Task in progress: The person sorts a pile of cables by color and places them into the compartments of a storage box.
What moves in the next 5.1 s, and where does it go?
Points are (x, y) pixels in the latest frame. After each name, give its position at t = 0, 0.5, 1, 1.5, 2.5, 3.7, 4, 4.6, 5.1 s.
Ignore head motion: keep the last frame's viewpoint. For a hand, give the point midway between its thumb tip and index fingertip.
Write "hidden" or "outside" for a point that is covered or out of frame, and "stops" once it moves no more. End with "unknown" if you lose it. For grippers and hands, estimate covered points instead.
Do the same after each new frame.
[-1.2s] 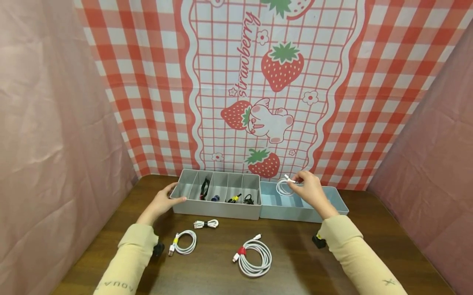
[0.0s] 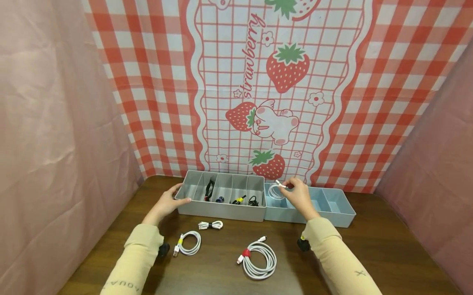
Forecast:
right hand: (285, 188) (283, 192) (282, 194) (282, 194) (286, 188) (281, 196) (279, 201) (273, 215) (269, 226)

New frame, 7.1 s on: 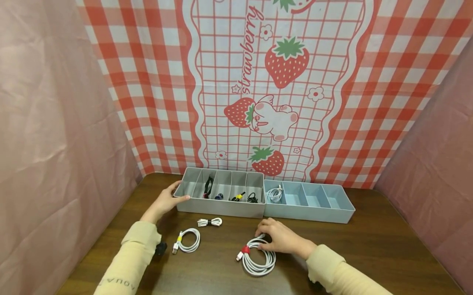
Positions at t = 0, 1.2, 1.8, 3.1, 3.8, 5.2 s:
white cable coil with red tie: (258, 256) (259, 256) (262, 255) (270, 237) (276, 226) (300, 206)
right hand: (262, 241) (265, 239) (266, 238) (275, 225) (281, 215) (309, 195)

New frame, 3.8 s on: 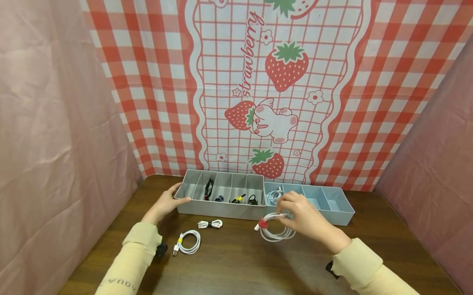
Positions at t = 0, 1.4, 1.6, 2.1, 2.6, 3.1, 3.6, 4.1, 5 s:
white cable coil with red tie: (276, 227) (300, 207) (303, 204) (306, 199) (305, 194) (304, 190) (304, 188) (303, 189) (299, 196)
right hand: (281, 216) (308, 197) (311, 195) (314, 190) (313, 185) (313, 181) (313, 179) (311, 180) (307, 187)

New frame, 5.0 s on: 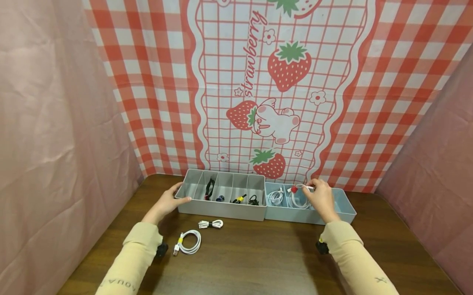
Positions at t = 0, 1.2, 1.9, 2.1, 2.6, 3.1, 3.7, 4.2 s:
right hand: (308, 188) (310, 190) (312, 186) (311, 185) (308, 182) (301, 181) (290, 182) (277, 185)

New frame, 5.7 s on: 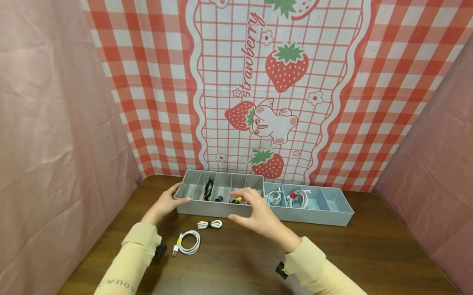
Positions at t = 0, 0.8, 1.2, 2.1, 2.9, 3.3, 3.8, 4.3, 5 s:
white cable coil with yellow tie: (188, 242) (188, 242) (188, 242) (188, 242) (188, 242) (190, 244) (195, 245) (200, 238) (208, 229)
right hand: (233, 205) (212, 222) (203, 229) (197, 238) (196, 242) (199, 244) (203, 244) (208, 235) (216, 227)

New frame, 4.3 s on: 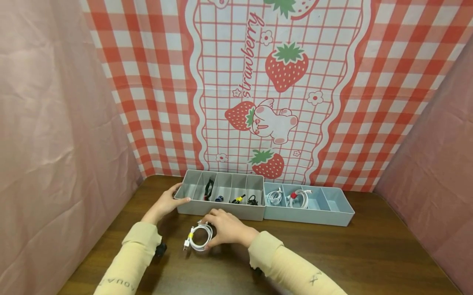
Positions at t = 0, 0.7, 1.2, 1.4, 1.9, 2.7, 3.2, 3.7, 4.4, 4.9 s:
white cable coil with yellow tie: (200, 238) (208, 229) (212, 226) (215, 224) (220, 219) (235, 210) (246, 204) (259, 199) (280, 191) (294, 185)
right hand: (208, 235) (216, 227) (221, 224) (223, 222) (228, 217) (243, 208) (255, 203) (268, 198) (288, 192) (300, 186)

